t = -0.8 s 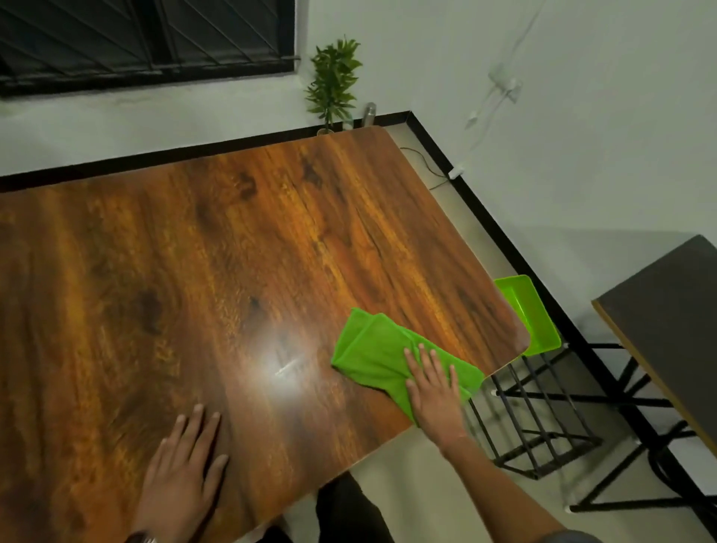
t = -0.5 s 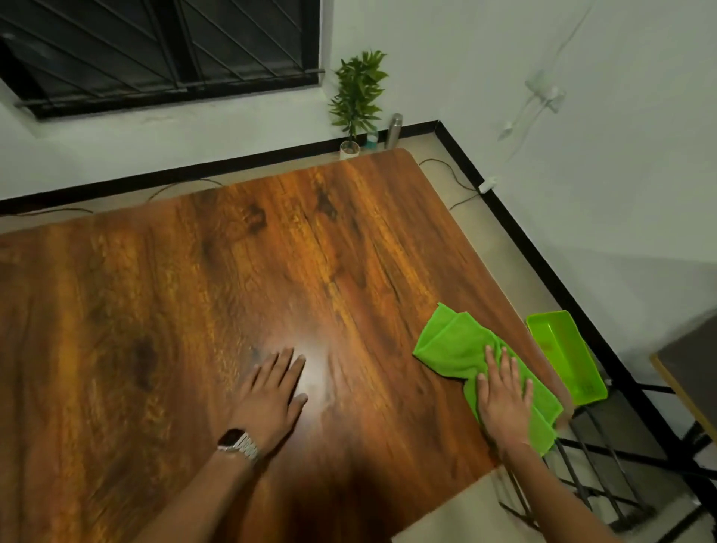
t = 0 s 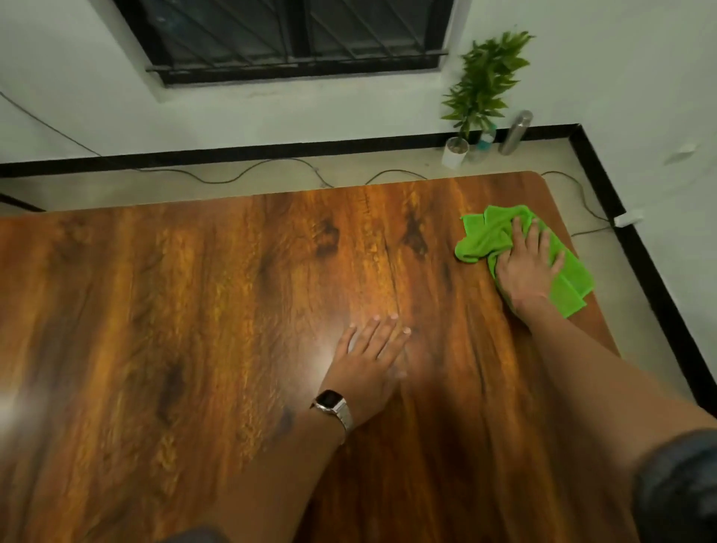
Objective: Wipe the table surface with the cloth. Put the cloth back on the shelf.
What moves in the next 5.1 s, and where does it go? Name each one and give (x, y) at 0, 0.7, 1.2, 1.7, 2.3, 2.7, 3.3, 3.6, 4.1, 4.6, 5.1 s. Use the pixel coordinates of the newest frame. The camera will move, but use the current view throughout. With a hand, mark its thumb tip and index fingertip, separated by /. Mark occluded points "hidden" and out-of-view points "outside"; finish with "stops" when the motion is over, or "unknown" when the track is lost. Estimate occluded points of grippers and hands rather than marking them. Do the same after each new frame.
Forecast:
green cleaning cloth: (524, 255) (339, 293) (355, 225) (42, 261) (156, 416) (327, 534) outside outside outside outside outside
left hand: (400, 369)/(401, 329) (399, 371)/(401, 335) (241, 386)/(251, 346) outside (146, 435)/(143, 393) outside/(313, 526) outside outside outside outside outside
right hand: (507, 254)/(519, 224) (358, 300)/(339, 277) (332, 226)/(354, 207) (15, 295)/(21, 263) (171, 442)/(168, 397) outside/(342, 522) outside outside outside outside outside

